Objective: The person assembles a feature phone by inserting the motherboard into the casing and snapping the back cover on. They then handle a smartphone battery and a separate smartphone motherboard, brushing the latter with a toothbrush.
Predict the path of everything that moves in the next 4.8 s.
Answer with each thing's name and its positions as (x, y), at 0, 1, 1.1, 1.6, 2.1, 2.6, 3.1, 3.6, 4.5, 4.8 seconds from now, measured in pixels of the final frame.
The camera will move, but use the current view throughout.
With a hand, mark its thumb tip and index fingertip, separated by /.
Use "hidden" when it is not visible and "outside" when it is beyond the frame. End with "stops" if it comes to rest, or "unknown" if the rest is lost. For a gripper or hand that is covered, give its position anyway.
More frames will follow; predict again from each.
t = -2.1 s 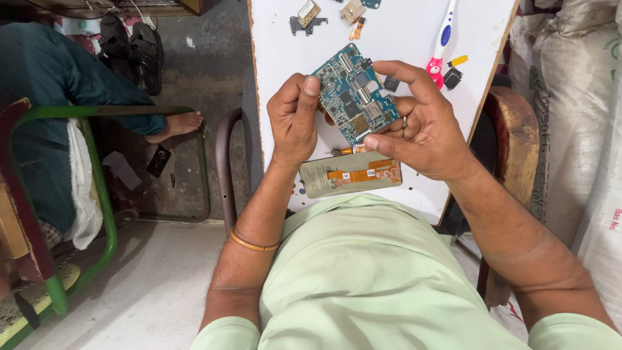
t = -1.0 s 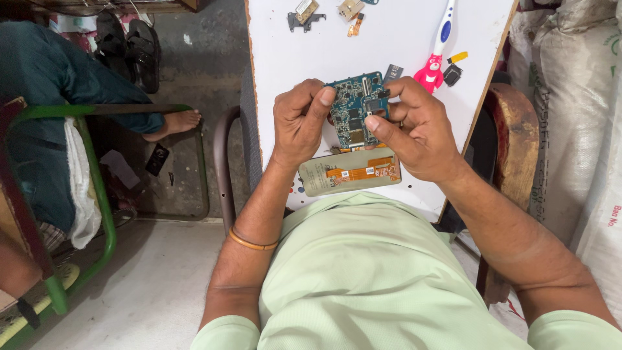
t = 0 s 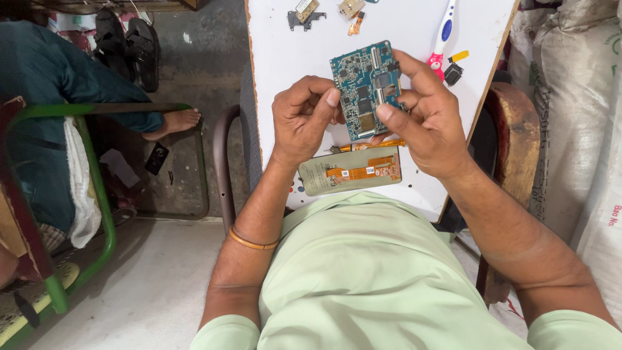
teal smartphone motherboard: (367, 90) (343, 57) (329, 44) (314, 32) (319, 36) (321, 34) (321, 29) (348, 50) stops
pink, white and blue toothbrush: (442, 39) (442, 39) (442, 39) (442, 39) (442, 39) (442, 39) outside (547, 8) outside outside
left hand: (335, 94)/(340, 97) (305, 74)/(311, 74) (305, 76)/(305, 72) (297, 74)/(297, 61) (297, 75)/(298, 70) (297, 69)/(295, 71) (296, 62)/(295, 61) (320, 70)/(324, 67) (319, 70)/(327, 67) (319, 67)/(329, 58)
right hand: (382, 108)/(385, 54) (360, 262)/(360, 238) (364, 334)/(355, 314) (379, 345)/(379, 343) (416, 79)/(435, 61) (416, 54)/(438, 12) (542, 8)/outside (495, 30)/outside (454, 47)/outside outside

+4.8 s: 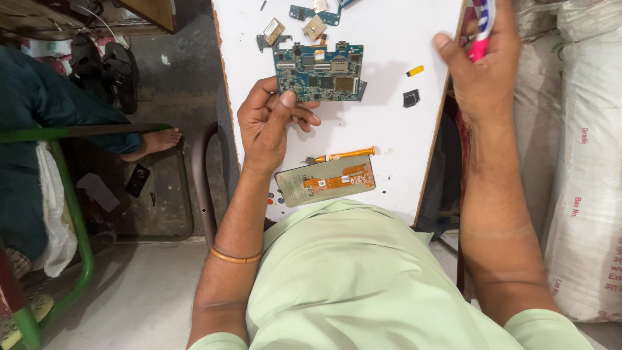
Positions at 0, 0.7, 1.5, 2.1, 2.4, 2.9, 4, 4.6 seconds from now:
teal smartphone motherboard: (319, 74) (332, 71) (337, 77) (338, 77) (337, 77) (338, 79) (347, 78) (352, 82)
pink, white and blue toothbrush: (484, 21) (412, 73) (415, 70) (417, 71) (415, 71) (416, 74) (428, 62) (421, 70)
left hand: (290, 88)/(299, 79) (307, 96)/(311, 94) (320, 107)/(322, 103) (322, 106)/(324, 101) (320, 104)/(321, 101) (319, 109)/(319, 107) (336, 96)/(341, 90) (320, 91)/(336, 86)
right hand: (436, 26)/outside (373, 86)/(387, 58) (377, 87)/(386, 55) (374, 85)/(395, 45) (368, 89)/(399, 33) (371, 94)/(388, 55) (384, 82)/(395, 45) (382, 95)/(403, 41)

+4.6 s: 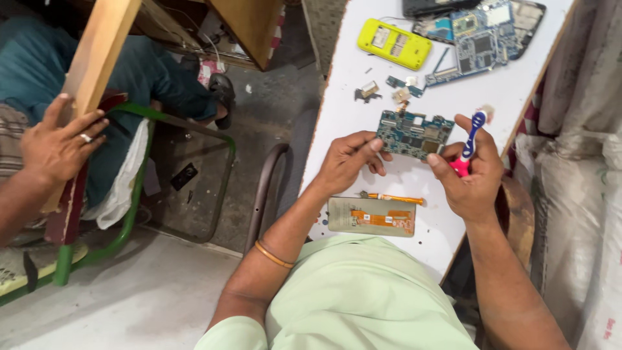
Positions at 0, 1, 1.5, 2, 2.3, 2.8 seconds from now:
teal smartphone motherboard: (414, 135) (447, 121) (462, 112) (432, 146) stops
pink, white and blue toothbrush: (470, 143) (495, 142) (507, 122) (508, 133) (501, 144) (531, 163)
left hand: (381, 139)/(394, 140) (370, 140)/(374, 122) (309, 111)/(317, 102) (305, 124)/(322, 121) (300, 132)/(318, 127) (306, 135)/(324, 134)
right hand: (431, 157)/(458, 121) (439, 158)/(480, 115) (455, 138)/(499, 101) (460, 136)/(491, 121) (468, 137)/(465, 131) (496, 144)/(500, 145)

